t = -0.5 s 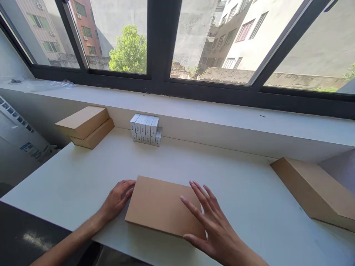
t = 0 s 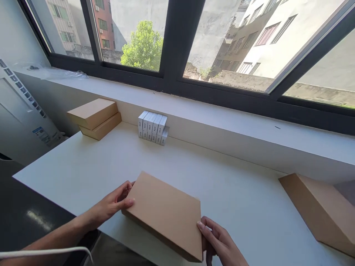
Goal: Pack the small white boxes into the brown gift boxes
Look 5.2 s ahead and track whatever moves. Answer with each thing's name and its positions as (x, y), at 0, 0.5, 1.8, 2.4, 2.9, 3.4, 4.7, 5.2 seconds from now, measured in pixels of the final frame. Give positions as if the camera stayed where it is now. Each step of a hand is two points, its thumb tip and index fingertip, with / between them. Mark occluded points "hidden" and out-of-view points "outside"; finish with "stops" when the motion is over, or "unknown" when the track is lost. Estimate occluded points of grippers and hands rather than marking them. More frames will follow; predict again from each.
brown gift box: (165, 214) (170, 217) (162, 190) (161, 197) (162, 201) (161, 202) (162, 198) (159, 200)
small white box: (165, 137) (165, 137) (168, 138) (197, 136) (155, 218) (148, 212) hidden hidden
small white box: (162, 125) (162, 125) (162, 125) (162, 125) (162, 125) (162, 125) (143, 205) (139, 208)
left hand: (135, 199)/(136, 198) (140, 189)/(147, 181) (156, 156)/(158, 158) (156, 159)/(158, 156) (153, 160)/(156, 155) (154, 162)/(155, 158) stops
right hand: (196, 220)/(198, 236) (218, 205)/(211, 232) (168, 132)/(172, 131) (203, 137)/(202, 133) (162, 205)/(158, 202) (166, 133)/(168, 140) (160, 236)/(146, 219) (150, 208)/(150, 191)

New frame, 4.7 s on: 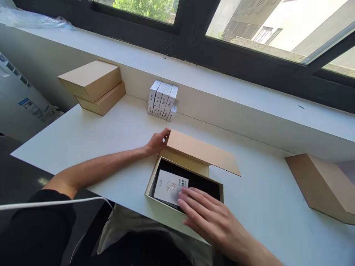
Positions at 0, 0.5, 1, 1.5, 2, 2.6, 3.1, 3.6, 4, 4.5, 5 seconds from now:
brown gift box: (187, 181) (184, 183) (187, 186) (188, 183) (183, 187) (183, 186) (183, 190) (184, 191) (185, 193) (180, 191) (176, 184)
small white box: (171, 188) (162, 189) (164, 192) stops
small white box: (172, 112) (172, 112) (172, 112) (179, 112) (244, 182) (190, 201) (198, 216) stops
small white box: (172, 96) (172, 96) (172, 96) (172, 96) (172, 96) (172, 96) (172, 96) (172, 96) (176, 96) (206, 103) (264, 234)
right hand: (193, 218)/(178, 204) (175, 190)/(171, 172) (180, 98)/(183, 103) (176, 112)/(180, 110) (247, 169)/(234, 175) (186, 207)/(180, 196) (205, 156)/(198, 161) (172, 93)/(178, 89) (169, 95)/(173, 94) (216, 101)/(216, 101) (264, 218)/(249, 216)

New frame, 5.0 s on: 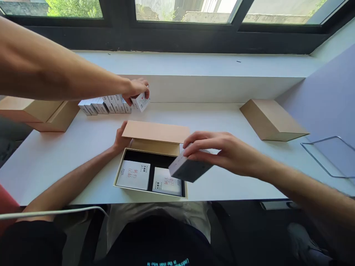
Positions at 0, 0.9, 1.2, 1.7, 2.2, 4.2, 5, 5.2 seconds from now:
brown gift box: (153, 163) (153, 163) (155, 163) (154, 162) (154, 176) (77, 74) stops
small white box: (191, 166) (164, 180) (169, 181) (165, 181) hidden hidden hidden hidden
small white box: (103, 87) (103, 87) (103, 87) (103, 87) (103, 87) (132, 94) (174, 89) (178, 89)
small white box: (109, 87) (109, 87) (109, 87) (109, 87) (109, 87) (146, 93) (189, 98) (189, 98)
small white box: (116, 87) (116, 87) (116, 87) (116, 87) (116, 87) (158, 94) (198, 100) (206, 92)
bunch of small white boxes: hidden (138, 103) (138, 103) (138, 103) (138, 103) (183, 104) (216, 109) (216, 109)
left hand: (137, 132)/(133, 125) (135, 131)/(131, 128) (136, 131)/(132, 127) (136, 129)/(133, 126) (128, 192)/(138, 176) (131, 98)/(134, 100) (175, 96)/(170, 87) (178, 98)/(173, 86)
right hand: (190, 154)/(184, 158) (161, 187)/(153, 167) (164, 181)/(165, 170) (155, 185)/(153, 178) (215, 154)/(209, 155) (185, 99)/(186, 96) (193, 104)/(196, 96) (209, 94)/(208, 88)

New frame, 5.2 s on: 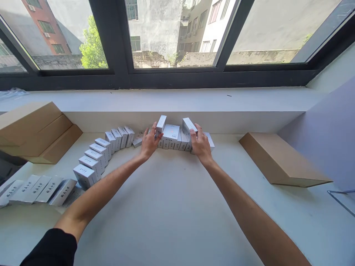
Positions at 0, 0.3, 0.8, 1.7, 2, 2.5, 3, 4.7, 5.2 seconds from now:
small white box: (161, 124) (162, 127) (162, 127) (162, 127) (162, 127) (162, 127) (162, 127) (153, 125) (152, 125)
small white box: (171, 132) (171, 132) (171, 132) (171, 132) (171, 132) (171, 132) (170, 133) (158, 126) (158, 126)
small white box: (190, 127) (165, 126) stops
bunch of small white boxes: (206, 141) (206, 141) (206, 141) (206, 141) (206, 141) (206, 141) (206, 141) (201, 144) (198, 143)
left hand: (162, 133)/(158, 120) (161, 139)/(153, 125) (157, 168)/(158, 174) (155, 169)/(156, 173) (154, 169)/(155, 173) (154, 169)/(156, 174) (154, 168)/(156, 173) (158, 136)/(148, 121) (153, 136)/(145, 126)
right hand: (191, 130)/(192, 123) (186, 136)/(192, 125) (193, 157)/(189, 149) (189, 158)/(191, 153) (188, 157)/(189, 153) (185, 159)/(187, 156) (169, 147)/(166, 139) (197, 135)/(203, 129) (193, 143)/(201, 137)

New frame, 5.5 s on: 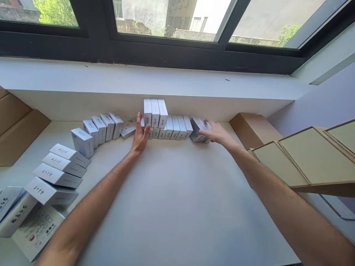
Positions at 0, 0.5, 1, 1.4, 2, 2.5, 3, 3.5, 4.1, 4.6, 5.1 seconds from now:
small white box: (148, 111) (148, 111) (143, 110) (146, 110) (139, 111) (139, 111) hidden hidden hidden hidden hidden
bunch of small white boxes: (200, 130) (172, 115) (174, 110) stops
small white box: hidden (185, 132) (188, 128) (194, 126) (190, 103) stops
small white box: (129, 129) (129, 129) (129, 129) (129, 129) (129, 129) (126, 128) (120, 134) (115, 138) (100, 129) (100, 130) (100, 124)
small white box: hidden hidden hidden hidden (85, 137) (85, 137) (85, 137) (85, 137) (80, 139) (67, 136) (68, 128)
small white box: hidden hidden hidden hidden hidden (80, 145) (80, 145) (80, 145) (68, 148) (57, 150) (56, 135)
left hand: (148, 125)/(139, 111) (145, 124)/(137, 110) (145, 123)/(140, 111) (146, 124)/(142, 111) (142, 132)/(128, 116) (44, 197)/(25, 172) (64, 188)/(37, 156) (55, 173)/(48, 151) (69, 141)/(67, 122) (64, 141)/(70, 118) (62, 137)/(66, 111)
right hand: (199, 131)/(204, 122) (172, 111)/(176, 104) (186, 134)/(189, 123) (193, 130)/(197, 121) (204, 117)/(201, 108) (119, 135)/(127, 122) (121, 141)/(123, 131) (116, 144)/(120, 128) (89, 135)/(106, 114) (100, 136)/(101, 122) (103, 134)/(102, 117)

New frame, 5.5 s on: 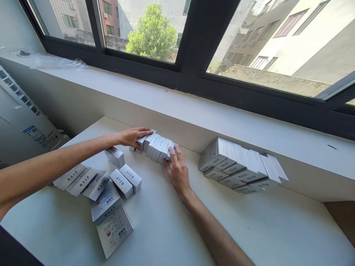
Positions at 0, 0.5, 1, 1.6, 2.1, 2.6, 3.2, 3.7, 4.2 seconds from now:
small white box: (171, 153) (186, 168) (206, 162) stops
row of small white boxes: (158, 147) (165, 159) (166, 154) (181, 155) (187, 155) (187, 154) (185, 150) stops
small white box: (145, 141) (147, 156) (155, 148) (169, 149) (171, 149) (172, 148) (172, 144) stops
small white box: (134, 146) (139, 149) (145, 151) (161, 150) (165, 148) (168, 146) (166, 142) stops
pair of small white boxes: (126, 181) (126, 181) (126, 181) (126, 181) (126, 181) (126, 181) (126, 181) (120, 183) (160, 188)
left hand: (143, 151)/(155, 132) (160, 157)/(162, 144) (154, 151)/(150, 143) (172, 147)/(163, 137) (171, 158)/(171, 139) (177, 160)/(174, 139) (109, 138)/(105, 106) (63, 192)/(67, 155) unknown
right hand: (168, 159)/(168, 146) (182, 167)/(185, 152) (214, 212)/(210, 206) (190, 189)/(186, 180) (183, 176)/(179, 167) (197, 196)/(193, 196) (212, 213)/(209, 204) (120, 194)/(120, 175) (163, 189)/(163, 175)

